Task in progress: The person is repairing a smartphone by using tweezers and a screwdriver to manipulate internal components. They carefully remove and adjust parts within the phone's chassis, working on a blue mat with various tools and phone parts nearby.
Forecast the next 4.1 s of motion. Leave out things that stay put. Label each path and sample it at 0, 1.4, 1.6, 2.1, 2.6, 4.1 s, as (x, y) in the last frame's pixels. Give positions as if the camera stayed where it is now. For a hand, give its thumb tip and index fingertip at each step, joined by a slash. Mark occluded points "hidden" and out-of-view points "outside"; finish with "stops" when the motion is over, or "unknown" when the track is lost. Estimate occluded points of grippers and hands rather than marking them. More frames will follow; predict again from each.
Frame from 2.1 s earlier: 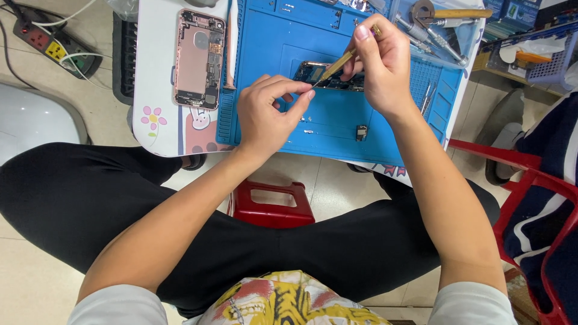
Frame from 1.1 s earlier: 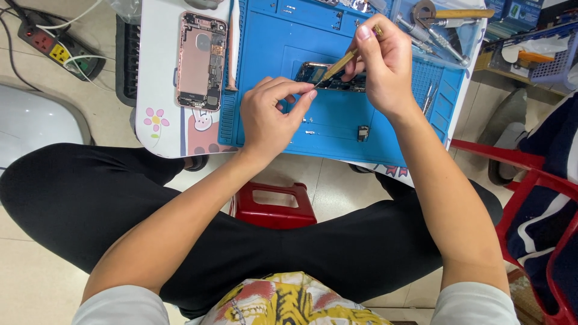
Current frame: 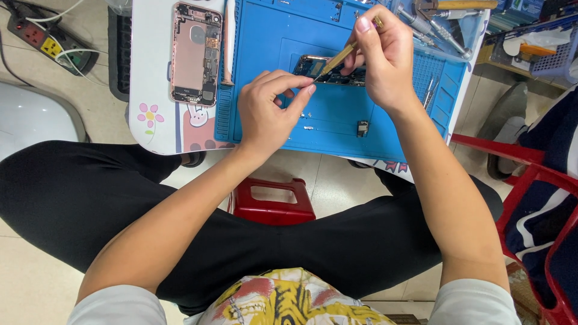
gold precision screwdriver: (347, 51) (338, 54) (326, 61) (318, 62) stops
left hand: (313, 85)/(312, 83) (293, 76)/(300, 59) stops
right hand: (360, 23)/(356, 39) (351, 31)/(348, 47) (332, 43)/(334, 55) (321, 49)/(325, 59) stops

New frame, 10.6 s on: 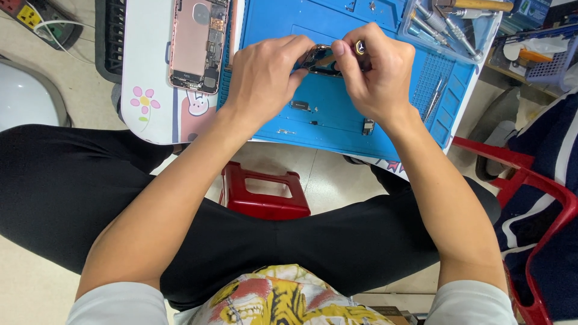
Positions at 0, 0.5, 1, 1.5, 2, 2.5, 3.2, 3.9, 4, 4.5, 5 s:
gold precision screwdriver: (334, 58) (338, 57) (358, 60) (353, 61) (350, 62) (349, 61) (349, 62) (348, 63) (348, 64) (349, 63) (405, 27)
right hand: (340, 42)/(346, 53) (344, 40)/(348, 52) (382, 47)/(372, 57) (373, 48)/(366, 58) (370, 47)/(363, 58) (369, 47)/(362, 58) (371, 48)/(364, 59) (369, 54)/(363, 61) (369, 53)/(362, 60) (369, 55)/(364, 62) (444, 7)/(421, 18)

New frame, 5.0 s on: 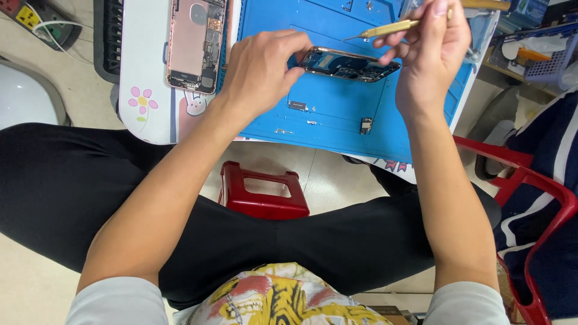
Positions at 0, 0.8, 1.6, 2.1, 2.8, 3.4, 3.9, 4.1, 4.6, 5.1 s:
gold precision screwdriver: (398, 26) (387, 33) (407, 26) (399, 36) (392, 38) (393, 38) (391, 38) (391, 37) (397, 33) (407, 26)
left hand: (304, 68)/(302, 58) (338, 58)/(337, 53) (347, 54)/(344, 52) (345, 55)/(341, 51) (347, 56)/(343, 52) (346, 54)/(344, 51) (347, 56)/(342, 51) (346, 55)/(341, 47) (312, 67)/(330, 46) (304, 66)/(322, 54)
right hand: (437, 6)/(415, 18) (424, 12)/(401, 25) (436, 7)/(405, 20) (381, 32)/(387, 33) (372, 35)/(380, 35) (372, 34)/(379, 35) (372, 33)/(379, 35) (374, 33)/(380, 35) (413, 26)/(387, 30) (423, 16)/(407, 20)

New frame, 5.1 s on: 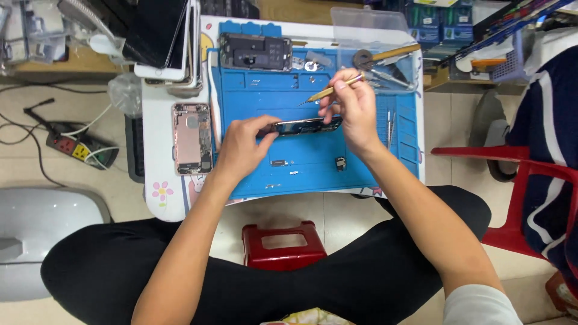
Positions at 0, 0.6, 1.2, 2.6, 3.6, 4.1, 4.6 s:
gold precision screwdriver: (331, 89) (333, 107) (327, 104) (317, 110) (293, 114) (284, 115) (284, 116)
opened phone chassis with dark internals: (307, 126) (308, 123) (303, 122) (305, 124) (301, 123) (298, 121) (297, 120)
left hand: (273, 134)/(283, 123) (274, 131)/(279, 115) (275, 130)/(281, 113) (277, 132)/(283, 115) (270, 133)/(283, 111) (268, 134)/(277, 107) (267, 131)/(282, 105)
right hand: (338, 81)/(331, 85) (338, 99)/(333, 94) (327, 98)/(357, 71) (314, 102)/(336, 84) (288, 109)/(305, 96) (281, 110)/(295, 96) (282, 110)/(298, 96)

